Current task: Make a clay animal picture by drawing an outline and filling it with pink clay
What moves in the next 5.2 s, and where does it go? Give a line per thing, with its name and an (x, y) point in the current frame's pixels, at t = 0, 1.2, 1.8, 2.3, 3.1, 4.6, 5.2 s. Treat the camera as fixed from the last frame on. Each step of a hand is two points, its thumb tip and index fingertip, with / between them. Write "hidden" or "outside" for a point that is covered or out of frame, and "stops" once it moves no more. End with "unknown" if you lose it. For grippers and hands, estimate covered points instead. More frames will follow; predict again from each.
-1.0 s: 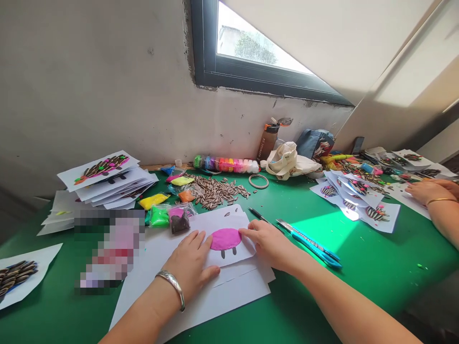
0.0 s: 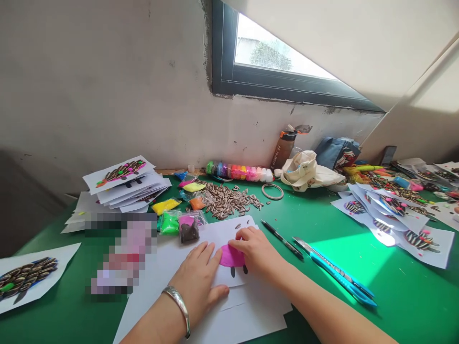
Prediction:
striped sunflower seed: (238, 226) (238, 226) (239, 227) (242, 230) (247, 235) stops
left hand: (222, 287)/(222, 251) (223, 288)/(224, 254) (228, 288)/(224, 251) (225, 272)/(224, 252) (227, 276)/(226, 246) (253, 272)/(241, 241) (256, 278)/(247, 243)
right hand: (242, 251)/(229, 247) (247, 252)/(231, 249) (247, 229)/(238, 226) (244, 227)/(241, 231) (251, 236)/(248, 238) (250, 234)/(245, 235) (251, 232)/(246, 233)

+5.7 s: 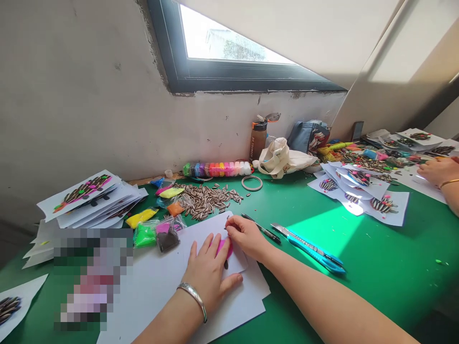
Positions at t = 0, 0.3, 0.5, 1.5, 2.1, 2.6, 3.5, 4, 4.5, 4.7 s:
left hand: (238, 274)/(230, 241) (240, 277)/(231, 242) (239, 278)/(231, 243) (221, 274)/(211, 244) (215, 271)/(209, 243) (209, 272)/(204, 249) (206, 283)/(204, 253) (218, 279)/(211, 248) (225, 275)/(216, 247) (226, 274)/(217, 245)

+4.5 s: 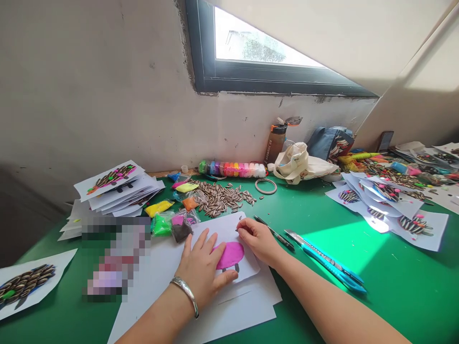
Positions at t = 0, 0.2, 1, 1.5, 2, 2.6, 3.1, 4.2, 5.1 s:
left hand: (236, 273)/(227, 245) (237, 272)/(228, 243) (238, 271)/(230, 238) (234, 295)/(232, 259) (232, 293)/(228, 256) (228, 284)/(222, 250) (230, 280)/(219, 243) (235, 287)/(225, 249) (244, 283)/(234, 243)

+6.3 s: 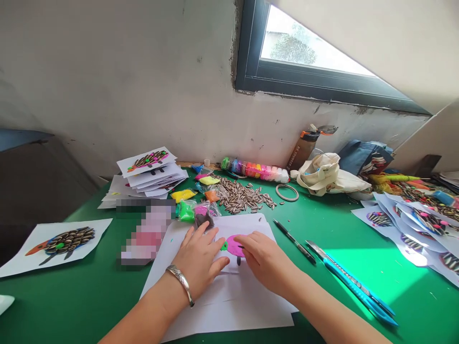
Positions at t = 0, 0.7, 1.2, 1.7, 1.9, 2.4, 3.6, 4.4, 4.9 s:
striped sunflower seed: (251, 228) (242, 227) (240, 233) (243, 235) (241, 232) (245, 227) (228, 244) stops
left hand: (225, 257)/(226, 241) (225, 253)/(227, 248) (226, 259)/(227, 249) (227, 261)/(224, 234) (229, 263)/(225, 237) (231, 265)/(227, 231) (226, 259)/(228, 255) (224, 257)/(228, 247) (227, 260)/(229, 249)
right hand: (247, 249)/(233, 245) (246, 230)/(240, 227) (246, 233)/(239, 234) (249, 235)/(242, 234) (248, 234)/(240, 234) (250, 227)/(245, 226) (234, 241)/(228, 246) (238, 238)/(232, 239) (237, 240)/(234, 248)

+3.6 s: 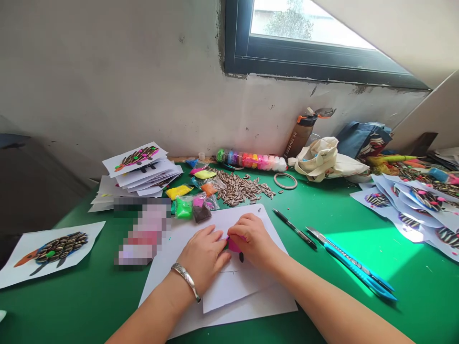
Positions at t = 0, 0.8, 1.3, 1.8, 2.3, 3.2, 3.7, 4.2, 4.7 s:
left hand: (227, 253)/(228, 249) (225, 251)/(228, 241) (228, 254)/(229, 243) (226, 256)/(227, 239) (226, 254)/(227, 240) (227, 253)/(228, 248) stops
right hand: (234, 235)/(228, 240) (237, 232)/(231, 233) (236, 234)/(234, 241) (240, 206)/(234, 208) (235, 204)/(233, 209) (236, 240)/(237, 248) (236, 236)/(235, 244) (240, 237)/(235, 242) (236, 240)/(230, 243)

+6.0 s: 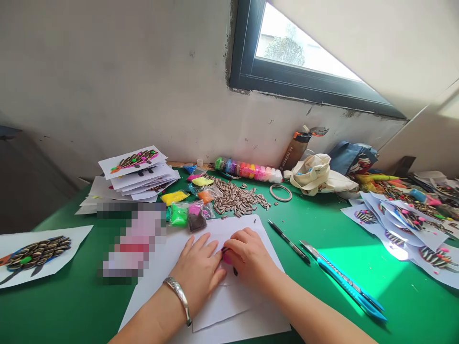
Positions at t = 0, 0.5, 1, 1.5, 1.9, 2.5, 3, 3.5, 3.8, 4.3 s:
striped sunflower seed: hidden hidden hidden hidden hidden (244, 228) (226, 249) (226, 253) stops
right hand: (231, 248)/(228, 252) (233, 247)/(235, 255) (234, 246)/(234, 254) (241, 212)/(239, 217) (240, 217)/(235, 217) (250, 225)/(242, 228) (234, 251)/(227, 255) (233, 251)/(227, 254) (234, 252)/(229, 258) (238, 251)/(234, 257)

